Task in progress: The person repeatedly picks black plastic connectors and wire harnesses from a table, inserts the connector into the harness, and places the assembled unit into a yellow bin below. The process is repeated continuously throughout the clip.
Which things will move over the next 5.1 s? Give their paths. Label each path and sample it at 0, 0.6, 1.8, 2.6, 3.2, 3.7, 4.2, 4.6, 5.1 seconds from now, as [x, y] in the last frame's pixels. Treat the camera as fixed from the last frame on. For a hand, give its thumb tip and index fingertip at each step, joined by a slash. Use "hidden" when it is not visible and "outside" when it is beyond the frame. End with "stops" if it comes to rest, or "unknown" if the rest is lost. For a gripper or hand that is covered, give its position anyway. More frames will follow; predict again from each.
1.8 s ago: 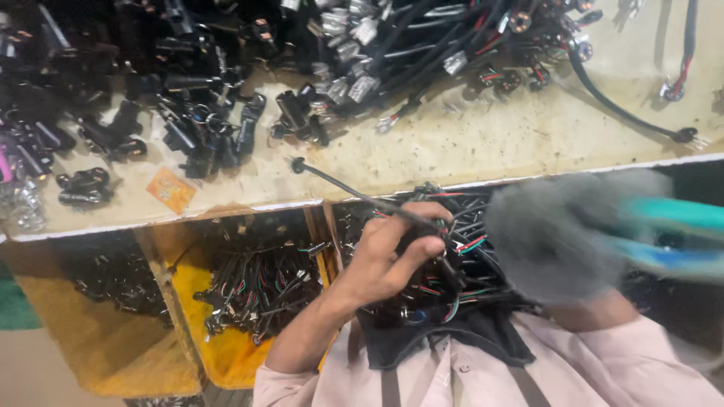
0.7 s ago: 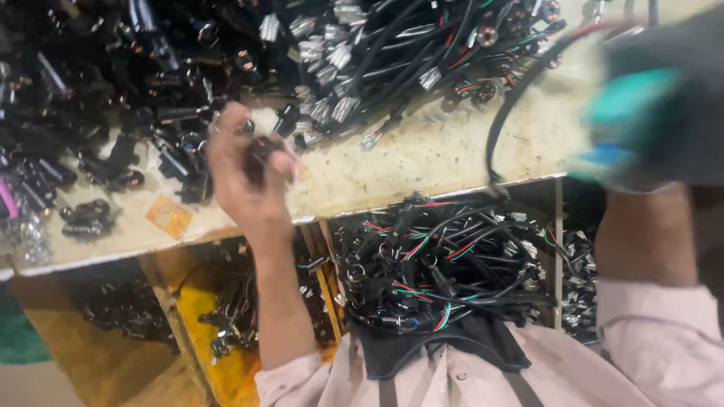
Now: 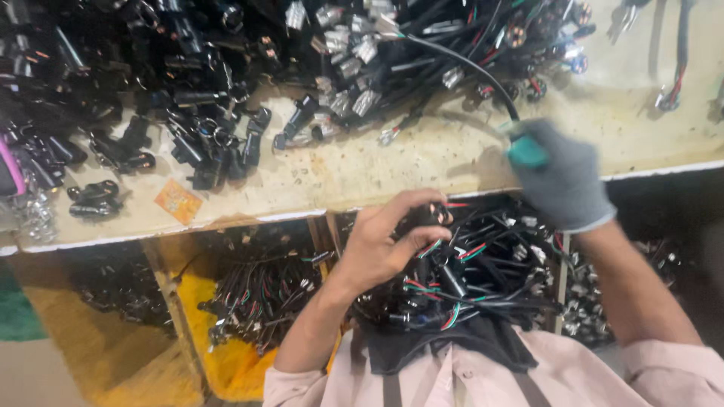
teal-handled pliers: [525, 150] [623, 237] [464, 173] [589, 165] [534, 46] [512, 144] [529, 135] [532, 132] [560, 161]
black wire harness: [469, 64] [395, 178] hidden hidden hidden hidden hidden hidden hidden
black plastic connector: [423, 218] [432, 242] hidden hidden hidden hidden hidden hidden hidden
black wire harness: hidden hidden [447, 121] [423, 157] [487, 299] hidden hidden hidden hidden
black plastic connector: [299, 119] [299, 119] [378, 180] [413, 223] hidden hidden hidden hidden hidden
black wire harness: hidden hidden hidden hidden hidden [491, 95] [492, 87] [496, 87] [462, 116]
left hand: [433, 230]/[439, 202] [446, 253]/[440, 218] [374, 187]/[390, 156] [429, 231]/[427, 201] [384, 294]/[401, 269] [301, 155]/[269, 149] [332, 147]/[303, 113] [292, 122]/[294, 105] [424, 233]/[407, 196]
right hand: [503, 154]/[509, 147] [512, 231]/[531, 221] [481, 181]/[480, 162] [523, 192]/[528, 190] [551, 62]/[570, 42] [519, 147]/[533, 139] [524, 139]/[547, 132] [520, 132]/[541, 128] [491, 197]/[493, 184]

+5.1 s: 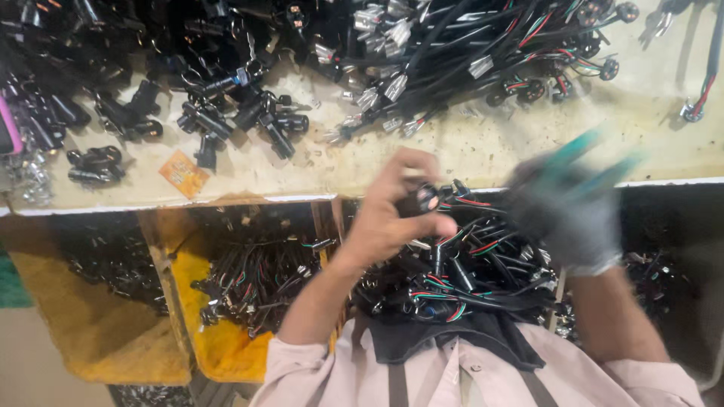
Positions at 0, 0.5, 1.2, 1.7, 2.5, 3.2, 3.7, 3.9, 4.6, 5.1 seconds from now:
teal-handled pliers: [583, 167] [526, 195] [497, 56] [503, 19] [512, 161] [463, 284] [625, 261] [510, 143] [547, 148] [499, 177]
black wire harness: [488, 113] [442, 146] [485, 202] [476, 253] [476, 253] hidden hidden hidden hidden hidden
black plastic connector: [419, 200] [439, 216] [485, 286] hidden hidden hidden hidden hidden hidden hidden
black wire harness: hidden hidden hidden hidden [422, 146] [377, 170] [384, 194] [402, 212] [472, 286] [472, 286]
black plastic connector: [292, 122] [292, 122] [292, 122] [292, 122] [293, 125] [420, 215] [417, 245] hidden hidden hidden
black plastic connector: hidden hidden hidden hidden hidden [285, 129] [285, 129] [285, 129] [279, 151] [433, 225]
left hand: [440, 228]/[425, 189] [458, 225]/[453, 198] [499, 312]/[503, 251] [341, 198]/[339, 168] [307, 141]/[286, 114] [432, 224]/[440, 198] [442, 254]/[439, 216] [423, 260]/[444, 206] [292, 162]/[273, 134] [448, 230]/[456, 194]
right hand: [507, 198]/[510, 185] [491, 204]/[490, 194] [451, 64]/[450, 57] [521, 65]/[504, 21] [522, 159]/[508, 128] [467, 230]/[458, 210] [516, 239]/[499, 212] [455, 164]/[453, 133] [532, 146]/[543, 108] [520, 171]/[525, 158]

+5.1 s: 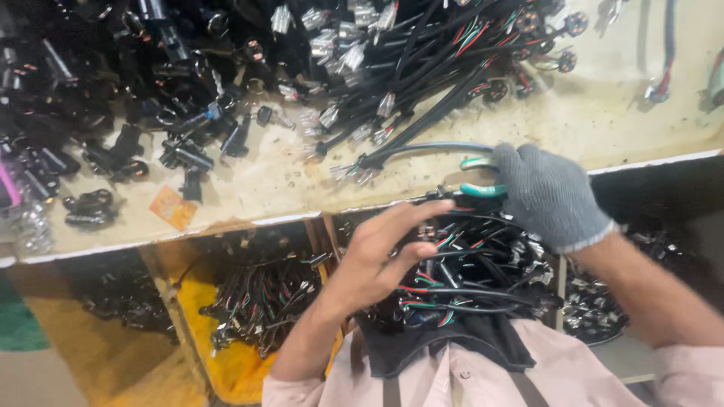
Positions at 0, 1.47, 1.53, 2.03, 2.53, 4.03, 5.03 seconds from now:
teal-handled pliers: [482, 177] [536, 126] [571, 97] [499, 185] [543, 260] [412, 44] [472, 193]
black wire harness: [436, 147] [464, 290] [464, 290] [464, 290] hidden hidden hidden
black wire harness: hidden hidden hidden [478, 106] [447, 137] hidden hidden
black plastic connector: hidden hidden hidden [281, 164] [417, 214] hidden hidden
left hand: [428, 239]/[433, 202] [279, 104]/[290, 70] [284, 104]/[291, 71] [276, 173]/[272, 140] [433, 222]/[444, 200] [388, 303]/[398, 294] [227, 180]/[193, 172]
right hand: [502, 169]/[505, 156] [530, 120]/[539, 110] [551, 92]/[564, 79] [506, 167]/[503, 157] [483, 207]/[488, 191] [415, 31]/[419, 20] [490, 193]/[477, 168]

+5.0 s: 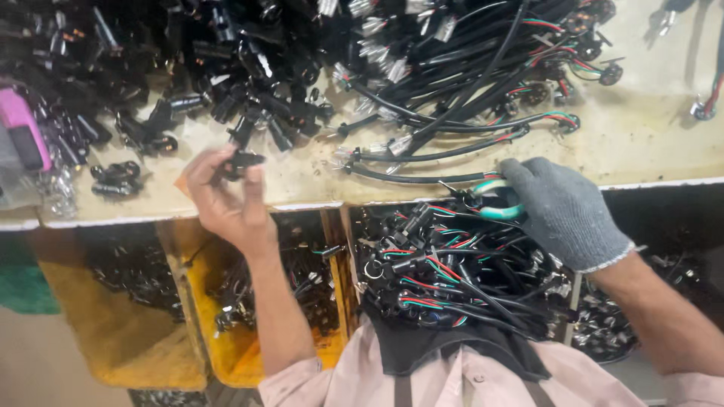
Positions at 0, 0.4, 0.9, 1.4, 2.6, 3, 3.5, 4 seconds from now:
teal-handled pliers: [498, 200] [558, 236] [509, 224] [603, 150] [614, 254] [523, 247] [494, 260] [703, 227]
black wire harness: [424, 179] [473, 203] [393, 183] [485, 250] hidden hidden hidden hidden
black plastic connector: [241, 164] [429, 232] [443, 243] hidden hidden hidden hidden hidden
black wire harness: [452, 128] [452, 128] [452, 128] [452, 128] [422, 192] [388, 189] [386, 208] [418, 224]
black plastic connector: hidden hidden hidden hidden [415, 222] [431, 227] [445, 241] [451, 271]
left hand: [257, 163]/[225, 152] [439, 248]/[447, 215] [446, 251]/[444, 221] [452, 284]/[477, 224] [435, 232]/[441, 200] [454, 238]/[454, 214] [458, 247]/[457, 213] [486, 284]/[482, 228]
right hand: [516, 202]/[506, 176] [490, 220]/[491, 184] [473, 235]/[471, 230] [499, 172]/[500, 156] [506, 228]/[505, 200] [468, 235]/[472, 229] [487, 244]/[486, 219] [531, 238]/[544, 195]

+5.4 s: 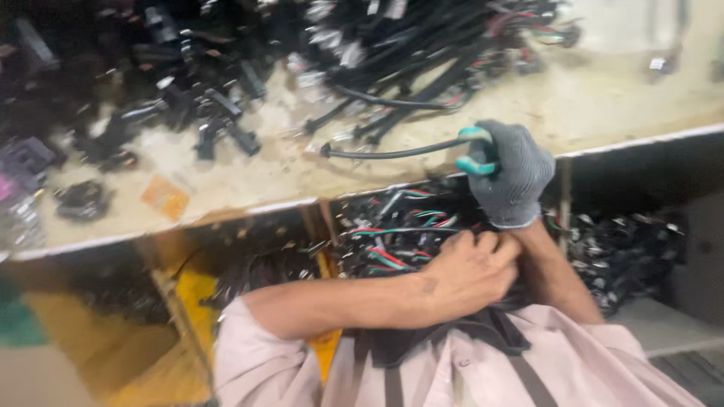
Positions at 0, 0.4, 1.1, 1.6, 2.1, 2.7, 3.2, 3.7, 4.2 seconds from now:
teal-handled pliers: [475, 151] [465, 183] [512, 151] [501, 206] [633, 174] [477, 136] [540, 140] [481, 215] [515, 64]
black wire harness: [402, 153] [345, 184] [432, 153] [379, 178] [380, 216] hidden hidden hidden hidden
black plastic connector: hidden hidden [272, 174] [416, 228] [424, 246] hidden hidden hidden hidden
black wire harness: [390, 103] [390, 103] [390, 103] [390, 103] [390, 103] [398, 113] [424, 121] [373, 139] hidden
black plastic connector: hidden hidden [195, 142] [195, 142] [195, 142] [201, 150] [400, 210] [410, 208] hidden
left hand: [496, 280]/[500, 263] [465, 124]/[480, 97] [293, 169]/[258, 163] [432, 227]/[432, 193] [454, 259]/[449, 202] [214, 158]/[185, 146] [417, 221]/[426, 196] [426, 216]/[416, 189] [442, 250]/[447, 215]
right hand: [471, 142]/[478, 129] [469, 180]/[480, 166] [503, 151]/[509, 144] [456, 227]/[446, 202] [506, 183]/[508, 193] [489, 134]/[481, 117] [484, 158]/[490, 153] [449, 195]/[451, 191] [466, 113]/[466, 93]

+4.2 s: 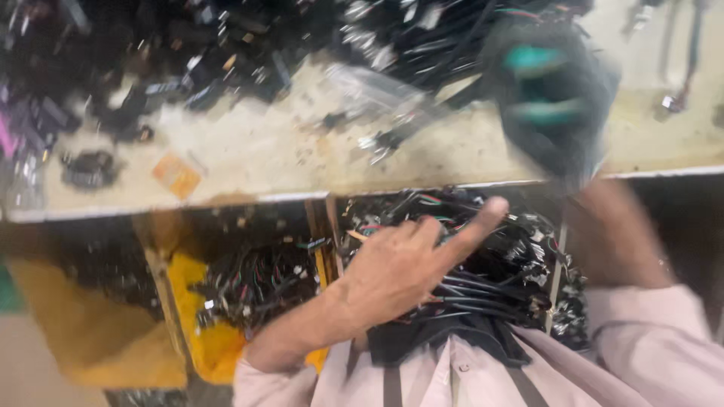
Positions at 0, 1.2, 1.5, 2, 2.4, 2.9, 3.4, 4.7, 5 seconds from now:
teal-handled pliers: [541, 86] [478, 104] [460, 168] [548, 136] [492, 167] [465, 296] [680, 206] [488, 202] [469, 272]
black wire harness: hidden hidden hidden [457, 67] [452, 143] [368, 197] [399, 227] hidden hidden
black plastic connector: hidden [373, 177] [355, 183] [384, 191] [415, 191] [433, 229] [437, 252] hidden hidden
black wire harness: hidden hidden hidden hidden [429, 89] [429, 89] [429, 89] [359, 176] [374, 196]
black plastic connector: hidden [259, 97] [259, 97] [259, 97] [259, 97] [259, 97] [259, 97] [416, 223] [411, 230]
left hand: [449, 259]/[458, 224] [377, 191]/[385, 172] [369, 189]/[366, 176] [402, 195]/[393, 170] [433, 204]/[436, 170] [451, 225]/[464, 205] [463, 254]/[470, 210] [431, 226]/[431, 189] [430, 233]/[436, 203]
right hand: [488, 127]/[490, 108] [501, 77]/[497, 68] [492, 150]/[479, 135] [521, 96]/[535, 91] [493, 167]/[510, 145] [467, 256]/[466, 248] [513, 204]/[513, 195] [450, 222]/[438, 200] [450, 251]/[441, 222]

